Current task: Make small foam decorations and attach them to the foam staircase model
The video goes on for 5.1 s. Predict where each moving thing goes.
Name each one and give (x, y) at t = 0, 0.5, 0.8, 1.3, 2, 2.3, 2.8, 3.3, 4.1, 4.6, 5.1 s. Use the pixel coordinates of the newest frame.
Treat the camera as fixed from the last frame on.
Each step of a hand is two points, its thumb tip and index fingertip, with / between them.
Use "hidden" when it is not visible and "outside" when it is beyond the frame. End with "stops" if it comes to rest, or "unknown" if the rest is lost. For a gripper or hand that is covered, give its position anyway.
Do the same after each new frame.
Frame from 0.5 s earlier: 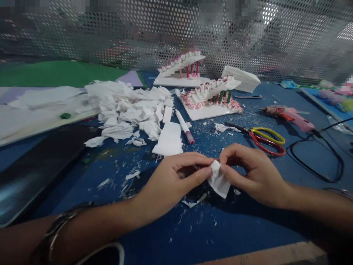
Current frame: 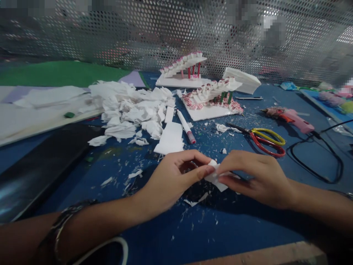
left hand: (216, 169)/(217, 169) (217, 172)/(216, 173) (217, 175)/(217, 176) (218, 175)/(218, 175) (210, 164)/(217, 161) (211, 166)/(217, 168) (214, 170)/(219, 169) (215, 173)/(216, 175) (215, 180)/(220, 179) (216, 183)/(222, 179) (213, 178)/(224, 159)
right hand: (221, 178)/(216, 174) (230, 180)/(218, 173) (222, 177)/(220, 176) (217, 174)/(222, 173) (218, 169)/(221, 169) (217, 171)/(219, 173) (223, 173)/(216, 170) (237, 192)/(213, 185) (228, 187)/(221, 181) (221, 183)/(224, 184) (223, 176)/(224, 178)

